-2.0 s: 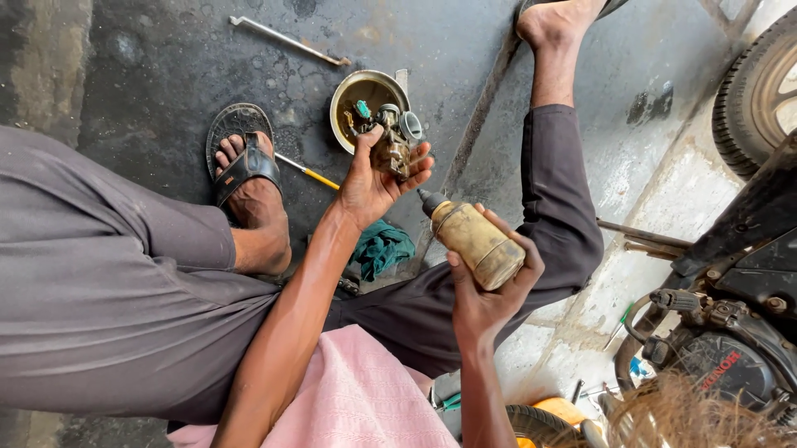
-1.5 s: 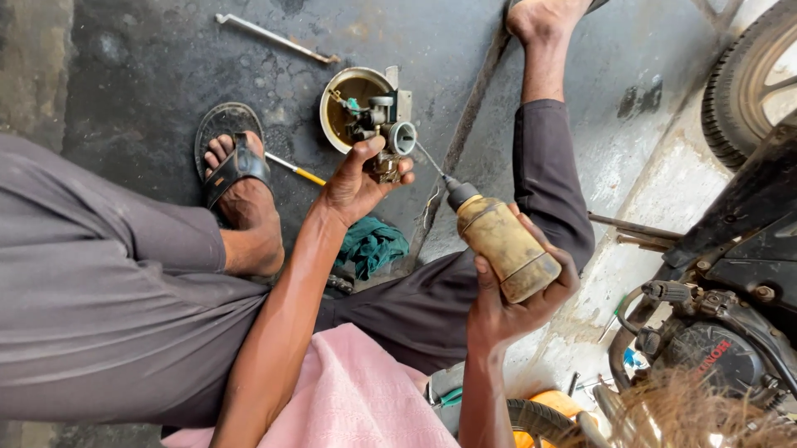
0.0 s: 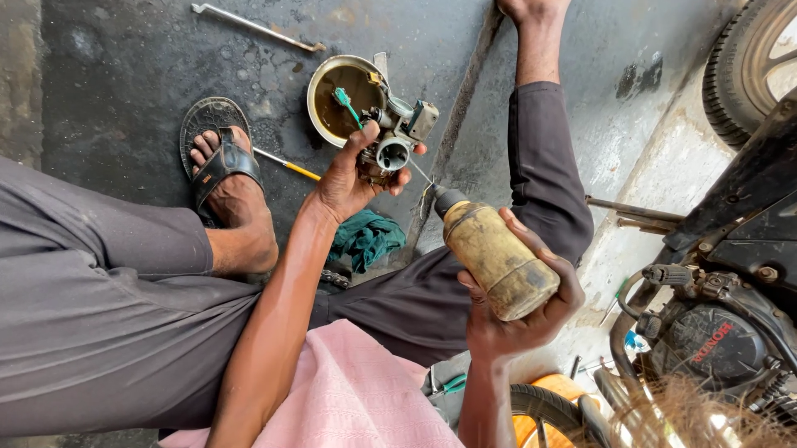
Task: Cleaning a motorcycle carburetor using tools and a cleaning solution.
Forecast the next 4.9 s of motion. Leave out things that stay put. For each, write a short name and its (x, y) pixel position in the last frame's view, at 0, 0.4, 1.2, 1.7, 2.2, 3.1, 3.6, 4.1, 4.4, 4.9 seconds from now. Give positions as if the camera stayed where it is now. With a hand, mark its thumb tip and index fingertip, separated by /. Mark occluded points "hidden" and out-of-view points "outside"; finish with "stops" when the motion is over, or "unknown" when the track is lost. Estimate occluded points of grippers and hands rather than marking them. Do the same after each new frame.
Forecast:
metal carburetor: (394, 139) (392, 142) (388, 140) (391, 141) (404, 146) (407, 138) (406, 136) (409, 142) stops
yellowed squeeze bottle with dark nozzle: (496, 256) (507, 257) (512, 250) (512, 247) (513, 249) (519, 249) (509, 249) (490, 242) stops
left hand: (365, 129)/(410, 128) (356, 106)/(405, 146) (359, 113)/(402, 138) (364, 116)/(403, 142) (396, 158)/(408, 123) (412, 177)/(413, 115) (409, 164)/(410, 113) (413, 166)/(410, 117) (414, 169)/(413, 122) (414, 170)/(415, 126)
right hand: (458, 278)/(544, 255) (467, 280)/(553, 261) (476, 269)/(561, 253) (476, 263)/(560, 255) (480, 273)/(564, 252) (481, 267)/(571, 253) (475, 270)/(556, 251) (453, 265)/(537, 247) (452, 259)/(537, 244) (452, 256)/(538, 241)

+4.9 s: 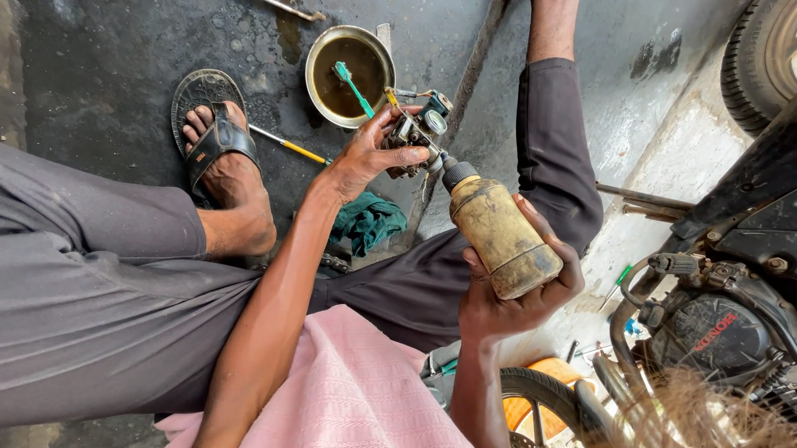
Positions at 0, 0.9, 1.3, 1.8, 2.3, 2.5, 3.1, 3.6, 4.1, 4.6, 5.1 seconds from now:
yellowed squeeze bottle with dark nozzle: (502, 234) (497, 230) (496, 229) (495, 228) (497, 187) (489, 184) (478, 186) (474, 181) stops
right hand: (461, 252)/(553, 240) (456, 251)/(547, 238) (456, 250)/(547, 235) (454, 248)/(544, 234) (522, 210)/(520, 182) (515, 204)/(500, 175) (455, 195)/(515, 182) (448, 188)/(508, 182) (447, 184)/(507, 178) stops

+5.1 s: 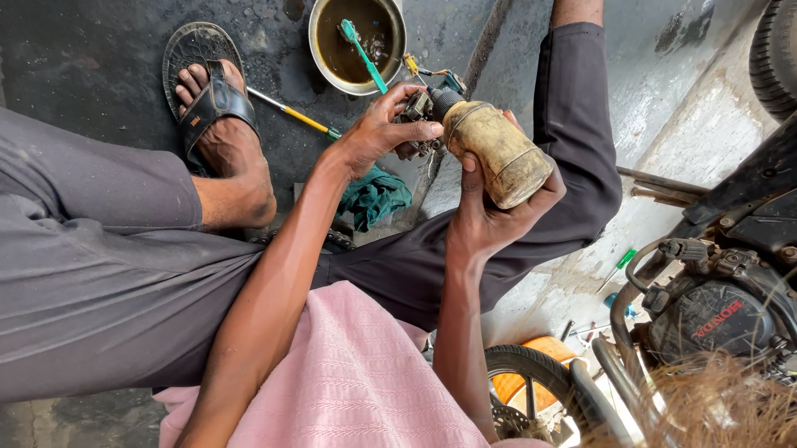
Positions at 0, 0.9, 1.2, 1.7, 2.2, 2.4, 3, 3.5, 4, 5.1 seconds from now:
metal carburetor: (421, 111) (420, 110) (423, 111) (413, 99) (414, 98) (415, 92) (398, 91) (362, 62) (362, 41) (337, 59)
yellowed squeeze bottle with dark nozzle: (493, 151) (494, 148) (502, 149) (511, 141) (501, 139) (488, 124) (454, 128) (439, 126) stops
left hand: (436, 130)/(432, 94) (436, 131)/(434, 93) (438, 131)/(436, 91) (402, 69)/(434, 94) (385, 63)/(462, 92) (387, 63)/(464, 92) (367, 80)/(437, 82) (326, 54)/(380, 57) (386, 71)/(355, 44) (352, 67)/(316, 67)
right hand: (466, 156)/(532, 153) (466, 152)/(533, 149) (474, 153)/(541, 150) (549, 147)/(503, 131) (523, 137)/(487, 128) (513, 110)/(476, 106) (436, 109)/(454, 113) (455, 90)/(470, 104) (465, 81)/(476, 89) (462, 81)/(472, 88)

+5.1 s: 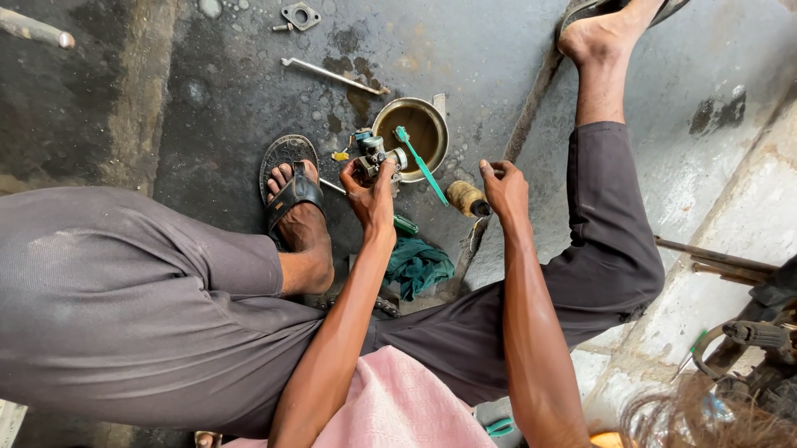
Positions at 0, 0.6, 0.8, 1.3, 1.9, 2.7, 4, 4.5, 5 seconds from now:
metal carburetor: (376, 157) (323, 108) (319, 110) (323, 106) (321, 113) stops
yellowed squeeze bottle with dark nozzle: (467, 198) (467, 198) (467, 198) (467, 198) (472, 176) (544, 160) (513, 179) (509, 179) (516, 173)
small flange spacer with center hole: (300, 16) (300, 16) (300, 16) (300, 16) (300, 16) (402, 78) (432, 157) (433, 150) (437, 138)
left hand: (389, 160)/(361, 160) (329, 104)/(309, 112) (331, 108)/(300, 113) (337, 109)/(296, 111) outside (409, 76)/(414, 60) (439, 137)/(447, 135) (429, 130)/(446, 129) (448, 146)/(448, 117)
right hand: (483, 162)/(494, 166) (485, 162)/(494, 165) (483, 163)/(493, 166) (473, 171)/(490, 177) (488, 161)/(469, 168) (546, 160)/(578, 142) (488, 183)/(538, 162) (483, 183)/(536, 161) (491, 176)/(544, 158)

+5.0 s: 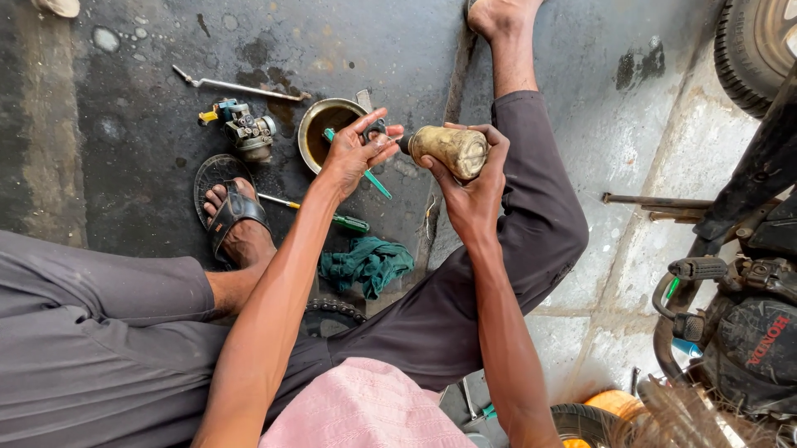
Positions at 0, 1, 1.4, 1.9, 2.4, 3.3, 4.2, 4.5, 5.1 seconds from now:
small flange spacer with center hole: (375, 131) (368, 129) (367, 128) (370, 133) (369, 131) (368, 128) (361, 127) (362, 120) (361, 117)
left hand: (387, 136)/(383, 107) (384, 131)/(382, 115) (377, 124)/(383, 112) (371, 121)/(383, 107) (367, 113)/(376, 118) (382, 132)/(378, 107) (358, 112)/(369, 112) (359, 121)/(364, 100) (376, 129)/(365, 90)

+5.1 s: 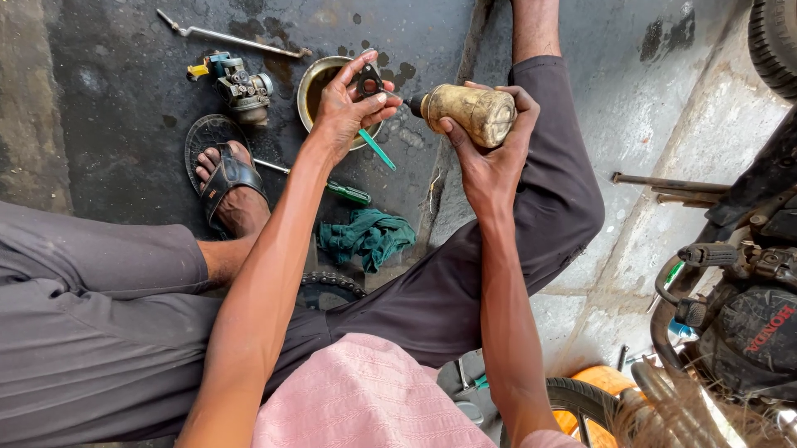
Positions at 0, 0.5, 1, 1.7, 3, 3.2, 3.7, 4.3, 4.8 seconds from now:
yellowed squeeze bottle with dark nozzle: (467, 113) (463, 114) (460, 114) (462, 111) (451, 119) (450, 119) (450, 120) (456, 116) (462, 112)
small flange spacer with center hole: (369, 83) (379, 90) (381, 89) (386, 93) (367, 118) (356, 112) (369, 104) (372, 114) (377, 95)
left hand: (385, 97)/(373, 52) (370, 80)/(381, 60) (383, 108)/(383, 60) (382, 89)/(387, 63) (370, 81)/(381, 81) (347, 71)/(368, 88) (369, 78)/(381, 77) (378, 82)/(384, 100) (385, 113)/(384, 67)
right hand: (442, 120)/(498, 89) (438, 123)/(495, 91) (435, 122)/(491, 89) (440, 118)/(492, 88) (434, 128)/(482, 94) (434, 129)/(479, 93) (428, 128)/(478, 95) (435, 124)/(485, 91) (440, 119)/(492, 84)

